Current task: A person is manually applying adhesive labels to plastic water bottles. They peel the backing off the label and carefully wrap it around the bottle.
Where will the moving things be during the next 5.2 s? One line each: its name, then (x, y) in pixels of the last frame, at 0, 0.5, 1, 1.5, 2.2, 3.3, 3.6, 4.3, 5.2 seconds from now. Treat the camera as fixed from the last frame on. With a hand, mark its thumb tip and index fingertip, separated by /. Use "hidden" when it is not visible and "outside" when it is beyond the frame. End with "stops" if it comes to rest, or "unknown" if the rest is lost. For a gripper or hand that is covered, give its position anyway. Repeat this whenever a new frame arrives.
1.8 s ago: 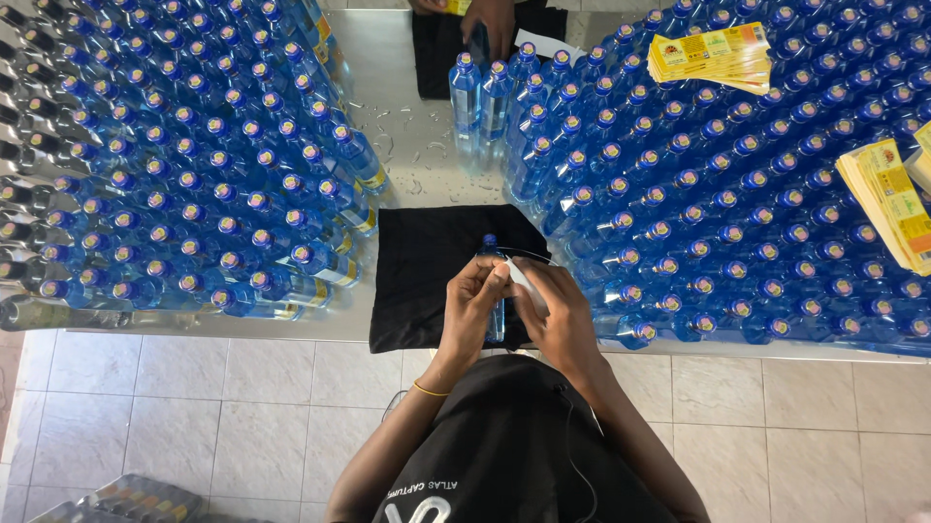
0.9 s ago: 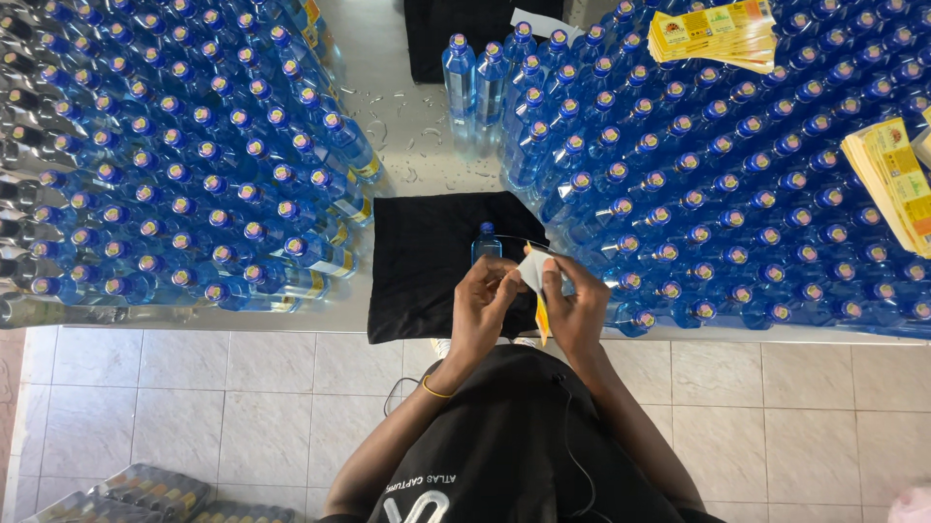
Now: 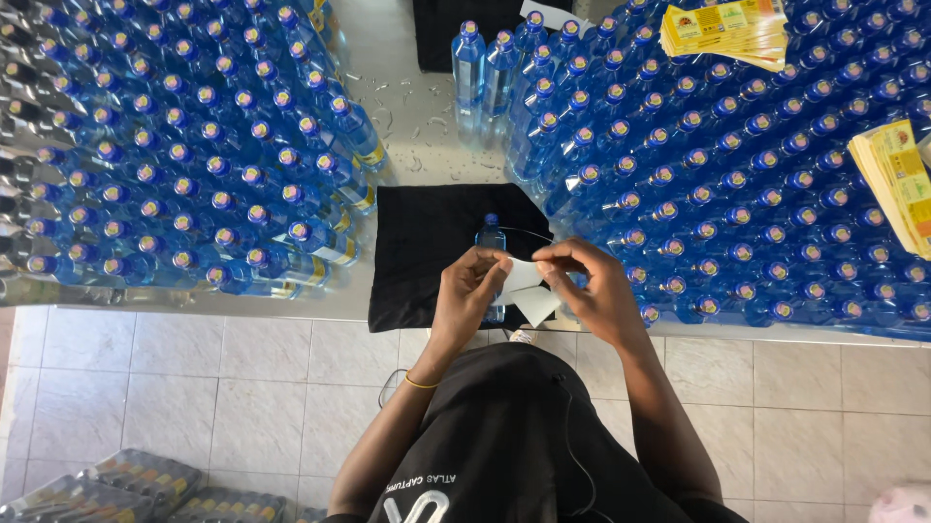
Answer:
yellow adhesive label: (527, 288) (528, 273) (525, 299) (523, 300) (694, 330) (485, 259) (479, 283) (485, 301) (488, 301)
white backing paper strip: hidden hidden hidden hidden (534, 243) (569, 261) stops
left hand: (511, 271)/(512, 272) (518, 304)/(510, 256) (518, 283)/(525, 272) (517, 278)/(523, 276) (539, 214)/(543, 216) (478, 268)/(478, 262) (470, 284)/(468, 280) (480, 301)/(470, 312) (483, 298)/(471, 309)
right hand: (542, 276)/(534, 263) (546, 281)/(537, 266) (547, 291)/(526, 281) (545, 296)/(521, 278) (722, 363)/(738, 339) (566, 303)/(555, 299) (514, 325)/(513, 292) (508, 306)/(516, 305) (512, 305)/(516, 303)

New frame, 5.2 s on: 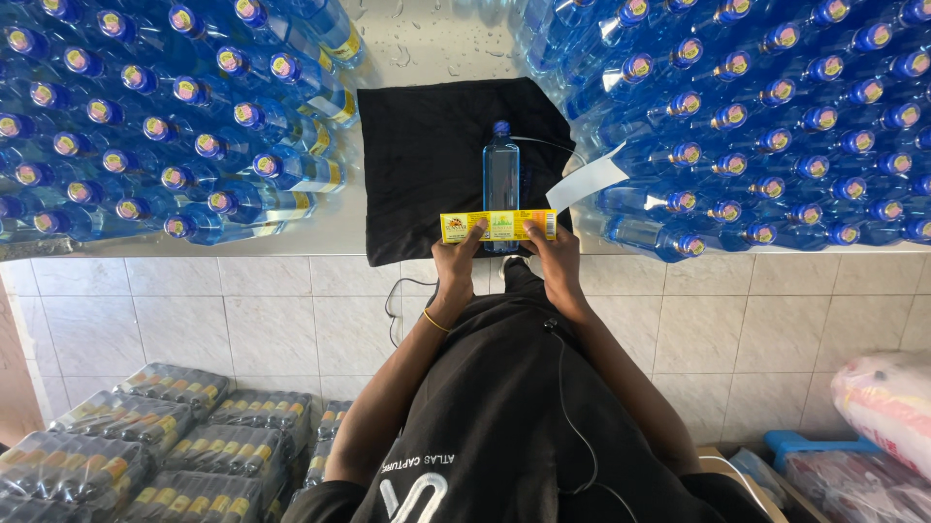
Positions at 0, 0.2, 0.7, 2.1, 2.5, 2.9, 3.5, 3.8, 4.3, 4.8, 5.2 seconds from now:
blue plastic water bottle: (500, 189) (500, 189) (504, 185) (483, 192) (475, 195) (546, 199) (551, 178) (555, 176) (462, 143) (341, 48) (320, 64)
yellow adhesive label: (498, 227) (497, 226) (504, 222) (528, 256) (510, 265) (545, 270) (540, 274) (533, 268) (448, 197) (320, 87) hidden
left hand: (492, 226)/(478, 237) (493, 225)/(479, 236) (503, 226)/(485, 236) (520, 163)/(468, 134) (460, 144)/(438, 122) (465, 188)/(492, 129) (537, 237)/(517, 172) (546, 243)/(510, 179) (428, 272)/(404, 241) (422, 246)/(415, 220) (366, 150)/(308, 121)
right hand: (525, 230)/(528, 225) (523, 230)/(528, 225) (500, 247)/(536, 223) (501, 244)/(546, 166) (525, 285)/(538, 208) (584, 190)/(516, 176) (570, 179)/(560, 147) (568, 173)/(567, 145) (444, 169)/(472, 126) (321, 76)/(341, 16) (313, 89)/(314, 4)

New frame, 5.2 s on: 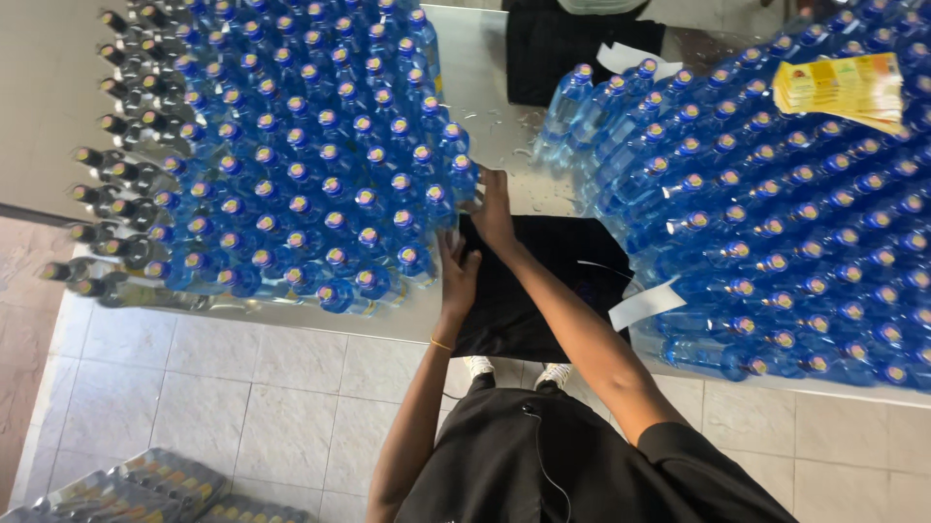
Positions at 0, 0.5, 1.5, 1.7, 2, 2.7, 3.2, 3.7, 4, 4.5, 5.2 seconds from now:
blue plastic water bottle: hidden hidden (559, 238) (569, 283) (581, 290) stops
yellow adhesive label: hidden hidden outside outside (907, 248) (622, 308) (631, 334) (662, 327) (680, 323) (678, 291) (666, 303)
left hand: (482, 250)/(439, 224) (584, 233)/(574, 195) (555, 224)/(547, 218) (580, 273)/(571, 271) (599, 281)/(555, 247) (594, 282)/(590, 272) (645, 321)/(616, 272) (683, 344)/(684, 324) (690, 339)/(693, 326) (644, 317)/(619, 280) (643, 322)/(635, 307)
right hand: (454, 202)/(475, 149) (707, 222)/(722, 207) outside outside (909, 314)/(927, 307) (662, 348)/(664, 332) (661, 321)/(651, 310) (676, 328)/(666, 327) (684, 330)/(679, 325) (758, 310)/(747, 300) (657, 332)/(676, 299)

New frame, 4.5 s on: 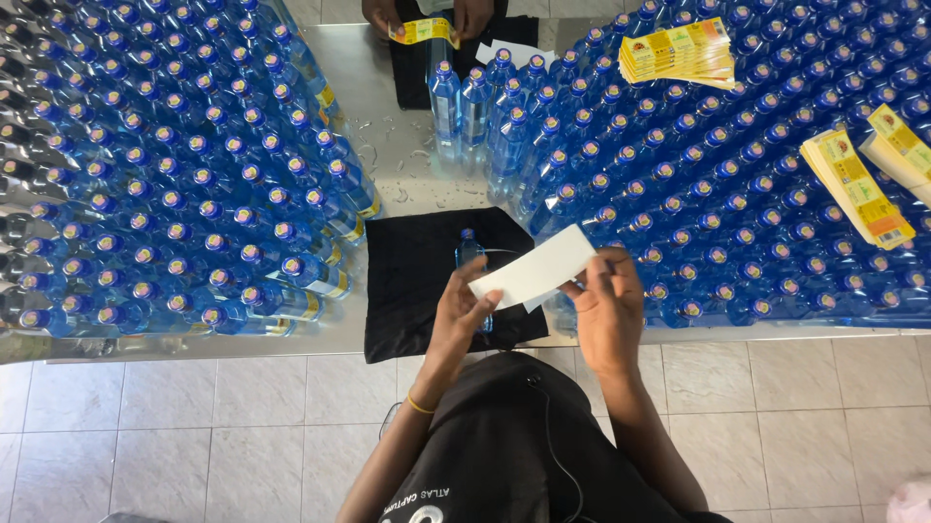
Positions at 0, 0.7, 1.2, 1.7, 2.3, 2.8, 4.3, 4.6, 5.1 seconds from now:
yellow adhesive label: (532, 270) (518, 283) (513, 300) (513, 300) (500, 299) (514, 326) (545, 309) (652, 322) (550, 301)
white backing paper strip: hidden hidden hidden hidden hidden hidden hidden (548, 260) (532, 285)
left hand: (501, 299)/(486, 268) (503, 304)/(498, 291) (495, 301)/(503, 297) (502, 303)/(510, 302) (438, 288)/(445, 293) (507, 301)/(507, 297) (534, 281)/(540, 283) (511, 239)/(517, 244) (485, 271)/(516, 298)
right hand: (600, 276)/(595, 268) (509, 311)/(518, 278) (503, 315)/(504, 287) (499, 320)/(500, 290) (549, 335)/(543, 341) (520, 304)/(514, 301) (565, 308)/(560, 301) (708, 346)/(707, 340) (566, 336)/(557, 327)

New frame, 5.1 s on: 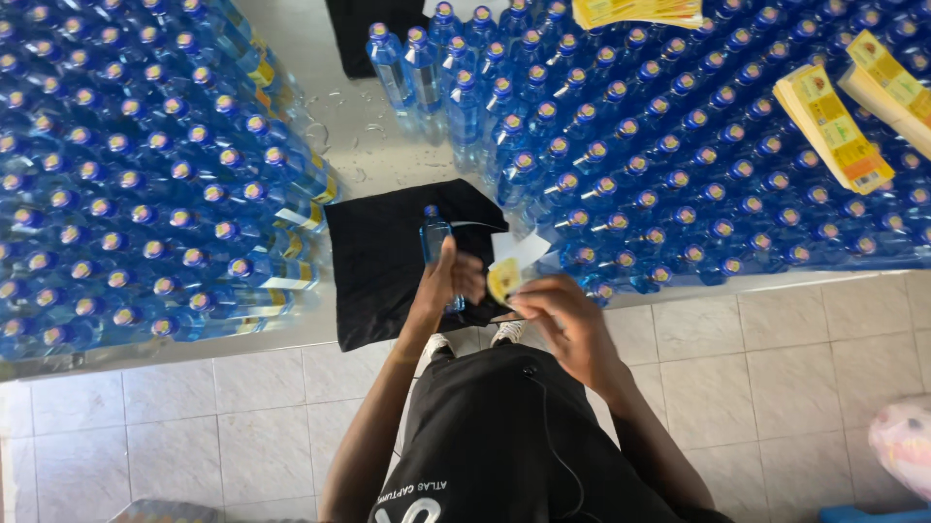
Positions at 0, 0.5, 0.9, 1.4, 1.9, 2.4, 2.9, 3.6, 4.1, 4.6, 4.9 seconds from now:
blue plastic water bottle: (438, 256) (438, 256) (438, 256) (438, 256) (438, 256) (438, 256) (438, 256) (415, 249) (405, 278) (396, 260) (395, 252)
yellow adhesive label: (505, 280) (462, 304) (441, 292) (450, 289) (449, 288) (449, 288) (449, 288) (439, 296) (446, 312) (432, 292) (432, 278)
left hand: (448, 248)/(483, 273) (447, 303)/(454, 291) (417, 292)/(423, 294) (431, 297)/(427, 301) (432, 295)/(431, 301) (432, 295)/(429, 301) (433, 295)/(430, 302) (402, 331)/(389, 301) (396, 266)/(387, 215) (426, 237)/(391, 226) (407, 227)/(378, 222)
right hand: (524, 316)/(514, 307) (489, 355)/(475, 361) (508, 316)/(497, 288) (470, 294)/(476, 291) (460, 291)/(472, 291) (459, 290)/(470, 292) (458, 290)/(469, 293) (460, 324)/(471, 277) (488, 270)/(480, 234) (433, 288)/(450, 235) (426, 285)/(455, 231)

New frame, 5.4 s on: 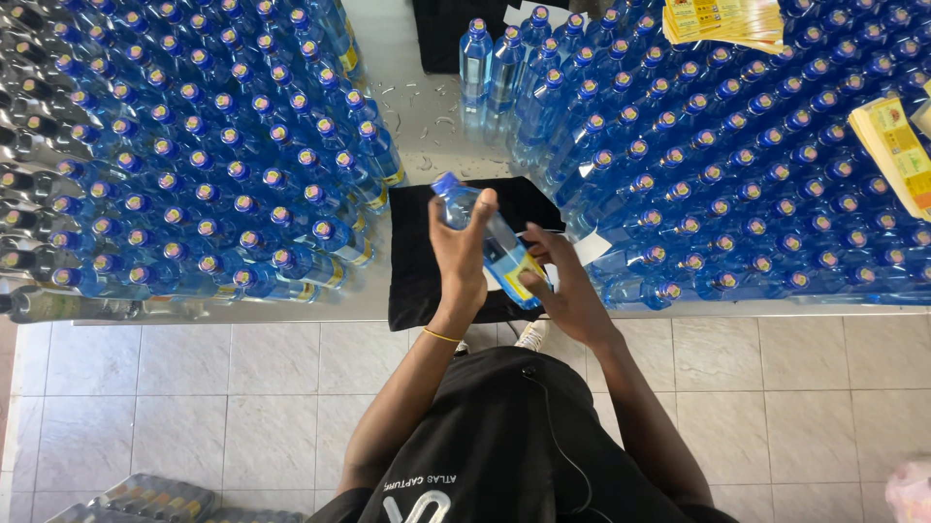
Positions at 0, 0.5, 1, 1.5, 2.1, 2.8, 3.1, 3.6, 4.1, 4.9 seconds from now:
blue plastic water bottle: (492, 241) (553, 233) (560, 215) (524, 212) (365, 221) hidden hidden hidden hidden hidden
yellow adhesive label: (521, 275) (542, 283) (538, 275) (505, 259) hidden hidden hidden hidden hidden hidden
blue plastic water bottle: hidden hidden hidden hidden hidden hidden hidden (603, 186) (530, 201) (497, 265)
yellow adhesive label: hidden hidden hidden hidden hidden outside outside outside outside (510, 256)
left hand: (492, 203)/(462, 196) (526, 277)/(518, 231) (560, 279)/(520, 225) (514, 307)/(487, 255) (439, 301)/(418, 268) (490, 249)/(501, 230) (598, 241)/(609, 221) (613, 196)/(589, 156) (520, 200)/(507, 192) (483, 229)/(482, 216)
right hand: (521, 285)/(532, 232) (582, 245)/(535, 238) (578, 246)/(582, 215) (527, 235)/(526, 214) (348, 237)/(361, 201) (763, 234)/(758, 238) (910, 186)/outside (913, 192)/(928, 182) outside (529, 290)/(531, 283)

